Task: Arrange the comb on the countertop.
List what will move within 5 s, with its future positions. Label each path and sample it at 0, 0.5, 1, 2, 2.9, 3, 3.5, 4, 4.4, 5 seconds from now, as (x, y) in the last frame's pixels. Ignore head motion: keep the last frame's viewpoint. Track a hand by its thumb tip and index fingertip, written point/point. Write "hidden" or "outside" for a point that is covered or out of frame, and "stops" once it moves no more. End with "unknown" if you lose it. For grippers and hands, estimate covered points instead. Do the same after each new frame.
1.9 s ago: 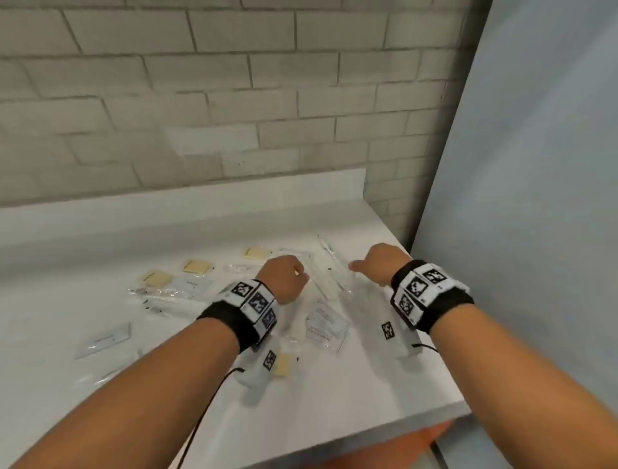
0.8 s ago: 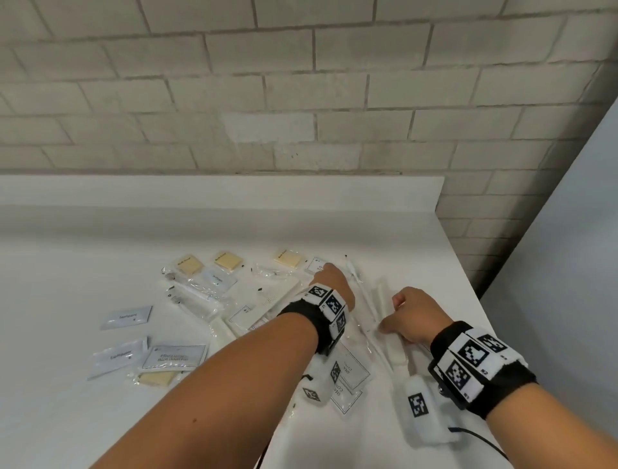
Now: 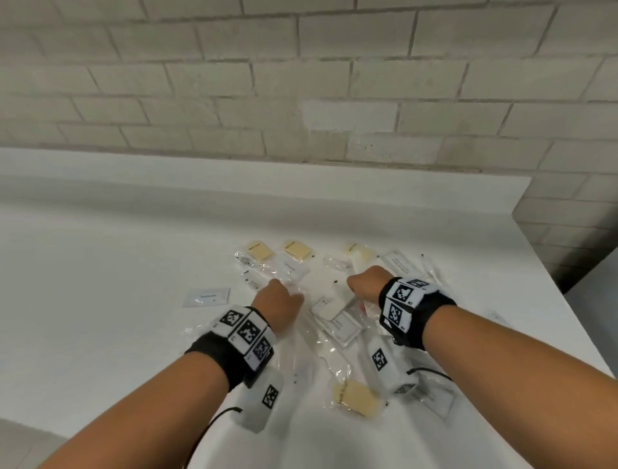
white comb in clear wrapper: (360, 271) (356, 262) (351, 254) (483, 224) (524, 231) (524, 233) (520, 242) (515, 238) hidden hidden
white comb in clear wrapper: (301, 338) (306, 330) (312, 321) (453, 225) (512, 252) (506, 252) (496, 245) (495, 238) hidden hidden
white comb in clear wrapper: (333, 302) (329, 300) (344, 288) (478, 237) hidden hidden hidden hidden (474, 227) (462, 214)
white comb in clear wrapper: (330, 356) (317, 357) (289, 334) (473, 202) (517, 165) (517, 165) (517, 165) (517, 165) (502, 192) (476, 194)
left hand: (300, 290)/(282, 291) (306, 313)/(294, 303) (314, 283)/(305, 269) (458, 211)/(438, 210) (512, 252)/(507, 241) (506, 251)/(503, 241) (499, 239)/(495, 231) (501, 247)/(495, 234) (457, 226)/(452, 220) (446, 235)/(444, 229)
right hand: (359, 284)/(358, 292) (344, 282)/(349, 279) (358, 267)/(362, 265) (482, 220)/(488, 217) (530, 227)/(533, 222) (529, 230)/(533, 226) (516, 229)/(515, 224) (519, 239)/(507, 228) (481, 228)/(479, 227) (466, 229)/(476, 225)

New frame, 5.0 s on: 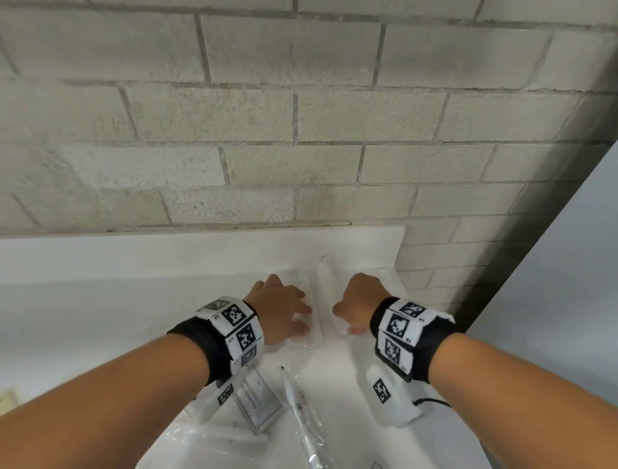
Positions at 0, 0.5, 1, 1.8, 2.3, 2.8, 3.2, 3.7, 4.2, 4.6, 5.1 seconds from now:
white comb in clear wrapper: hidden hidden (390, 288) (412, 310) (396, 306) (389, 306) (390, 302) hidden hidden hidden hidden
white comb in clear wrapper: hidden hidden (369, 281) (390, 313) (374, 309) (366, 309) (367, 311) hidden hidden hidden hidden
white comb in clear wrapper: (330, 290) (336, 308) (346, 313) hidden hidden hidden hidden (368, 318) (336, 313) (337, 314) (313, 315)
white comb in clear wrapper: (305, 314) (316, 315) (315, 310) hidden hidden hidden hidden (339, 308) (311, 305) (309, 305) (277, 313)
left hand: (313, 324)/(315, 307) (335, 318)/(315, 312) (311, 303)/(305, 301) (399, 320)/(393, 298) (385, 330)/(369, 303) (379, 326)/(366, 299) (380, 325)/(369, 299) (326, 293)/(326, 280) (321, 328)/(311, 304) (322, 325)/(313, 303) (287, 331)/(290, 303)
right hand: (339, 307)/(347, 306) (343, 317)/(333, 304) (354, 321)/(351, 317) (419, 317)/(402, 298) (395, 321)/(383, 297) (392, 317)/(381, 299) (395, 320)/(377, 296) (363, 303)/(349, 287) (334, 331)/(324, 308) (335, 329)/(326, 305) (312, 328)/(306, 311)

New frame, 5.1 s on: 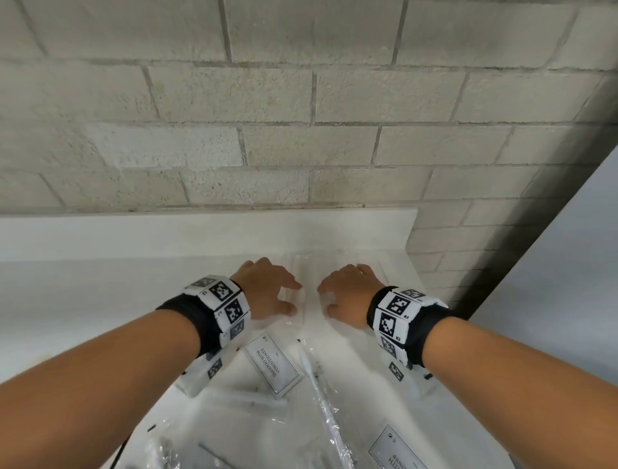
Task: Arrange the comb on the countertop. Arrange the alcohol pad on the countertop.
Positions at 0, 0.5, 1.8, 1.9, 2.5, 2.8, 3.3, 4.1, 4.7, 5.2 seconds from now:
white comb in clear wrapper: (326, 293) hidden hidden hidden hidden hidden hidden (351, 274) stops
white comb in clear wrapper: (293, 290) (287, 295) (275, 287) (276, 287) (323, 287) (324, 289) (307, 276) stops
white printed alcohol pad sachet: (272, 364) (272, 364) (272, 364) (272, 364) (272, 364) (272, 364) (272, 364) (251, 431) (246, 446) outside
white printed alcohol pad sachet: (396, 451) (396, 451) (396, 451) (396, 451) (396, 451) (396, 451) (396, 451) (393, 439) (314, 395) (224, 468)
left hand: (302, 307)/(304, 282) (290, 286)/(289, 268) (282, 304)/(281, 274) (282, 304)/(280, 273) (335, 301)/(329, 278) (335, 309)/(328, 281) (317, 297)/(316, 278) outside/(248, 374) (257, 443)/(285, 428) outside
right hand: (326, 305)/(320, 289) (307, 300)/(293, 300) (294, 306)/(287, 283) (295, 305)/(288, 283) (343, 296)/(338, 278) (346, 303)/(338, 279) (345, 310)/(340, 286) outside/(409, 445) (284, 416)/(289, 424) (217, 444)/(255, 444)

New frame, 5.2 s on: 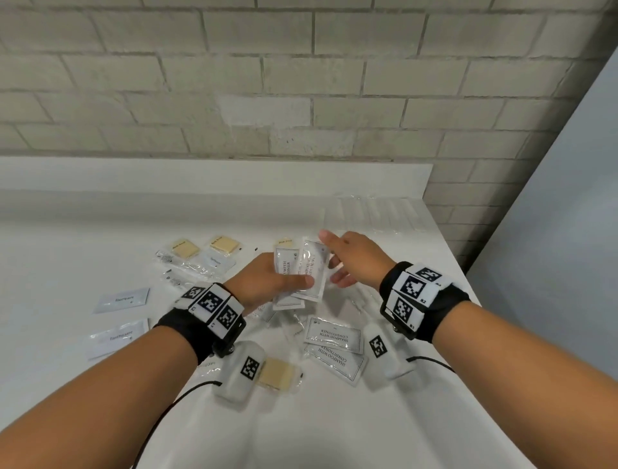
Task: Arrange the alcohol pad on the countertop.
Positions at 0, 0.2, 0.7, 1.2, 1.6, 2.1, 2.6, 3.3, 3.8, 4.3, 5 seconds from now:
white printed alcohol pad sachet: (287, 276) (255, 288) (215, 301) (219, 313) (217, 318) (217, 304) (223, 277) (202, 265) (191, 251) (153, 251) (83, 263)
white printed alcohol pad sachet: (311, 270) (280, 279) (253, 291) (258, 304) (257, 309) (247, 297) (269, 296) (241, 269) hidden hidden hidden
pair of white alcohol pad sachets: (335, 346) (333, 348) (324, 345) (300, 344) (285, 321) (269, 302) (271, 279) (252, 260) (226, 254) (186, 251) (121, 259)
white printed alcohol pad sachet: hidden hidden (156, 315) (156, 315) (156, 315) (156, 315) (156, 315) (156, 315) (156, 315) (172, 301) (81, 346)
white printed alcohol pad sachet: hidden hidden hidden hidden hidden hidden (154, 338) (154, 338) (154, 338) (154, 338) (139, 346)
left hand: (312, 280)/(315, 267) (277, 288)/(281, 278) (235, 309)/(242, 293) (237, 338)/(247, 313) (232, 346)/(245, 319) (229, 325)/(243, 306) (245, 307)/(242, 300) (220, 292)/(220, 279) (217, 262)/(221, 258) (179, 264)/(177, 257) (111, 275)/(111, 267)
right hand: (315, 240)/(328, 257) (321, 347)/(331, 318) (327, 364)/(332, 347) (303, 381)/(309, 366) (265, 330)/(286, 308) (257, 292)/(268, 297) (272, 273)/(275, 276) (244, 257)/(250, 254) (223, 254)/(237, 255) (223, 317)/(240, 285) (176, 345)/(180, 328)

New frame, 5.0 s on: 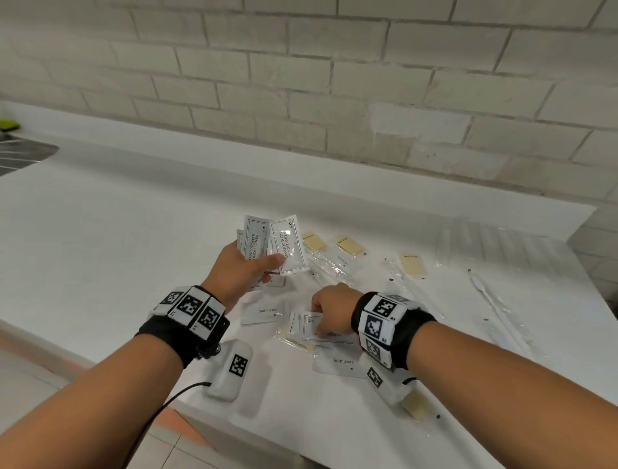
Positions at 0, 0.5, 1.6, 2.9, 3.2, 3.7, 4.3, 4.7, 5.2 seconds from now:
white printed alcohol pad sachet: (256, 240) (269, 247) (389, 213) (413, 210) (408, 210) (396, 213) (389, 214) (389, 214) (395, 209)
pair of white alcohol pad sachets: (288, 244) (300, 253) (410, 226) hidden hidden hidden hidden hidden hidden
white printed alcohol pad sachet: (311, 324) (334, 297) (436, 238) (438, 210) (430, 208) (426, 214) (422, 217) (430, 208) (430, 208)
white printed alcohol pad sachet: (314, 330) (343, 311) (444, 237) hidden hidden hidden hidden hidden hidden
left hand: (282, 257)/(278, 249) (295, 266)/(291, 257) (410, 238)/(406, 233) (420, 209)/(432, 208) (413, 207)/(425, 209) (403, 212)/(392, 209) (396, 210)/(381, 198) (396, 206)/(378, 198) (459, 247)/(460, 240)
right hand: (318, 334)/(317, 317) (334, 288)/(338, 292) (427, 229)/(422, 234) (437, 213)/(439, 211) (424, 207)/(424, 206) (426, 214)/(423, 215) (424, 220)/(429, 224) (438, 208)/(434, 215) (472, 248)/(463, 237)

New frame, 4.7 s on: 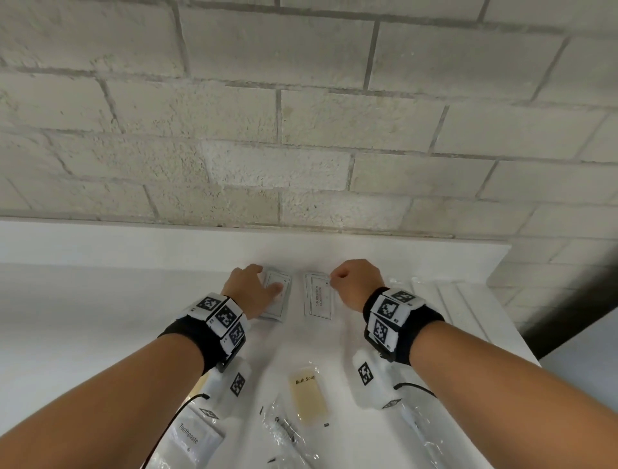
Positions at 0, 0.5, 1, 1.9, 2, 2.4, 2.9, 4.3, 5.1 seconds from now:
white printed alcohol pad sachet: (319, 295) (319, 295) (319, 295) (323, 294) (321, 293) (318, 289) (318, 290) (314, 280) (314, 280)
left hand: (281, 282)/(258, 268) (370, 347)/(370, 325) (361, 329)/(367, 298) (309, 288)/(298, 294) (309, 286)/(300, 294) (305, 279)/(300, 294) (300, 283)/(299, 290) (261, 289)/(259, 300) (259, 287)/(265, 292)
right hand: (336, 277)/(332, 290) (387, 339)/(374, 316) (386, 335)/(373, 311) (324, 328)/(340, 304) (324, 326)/(340, 305) (319, 315)/(328, 288) (319, 321)/(330, 302) (271, 328)/(282, 319) (270, 317)/(279, 305)

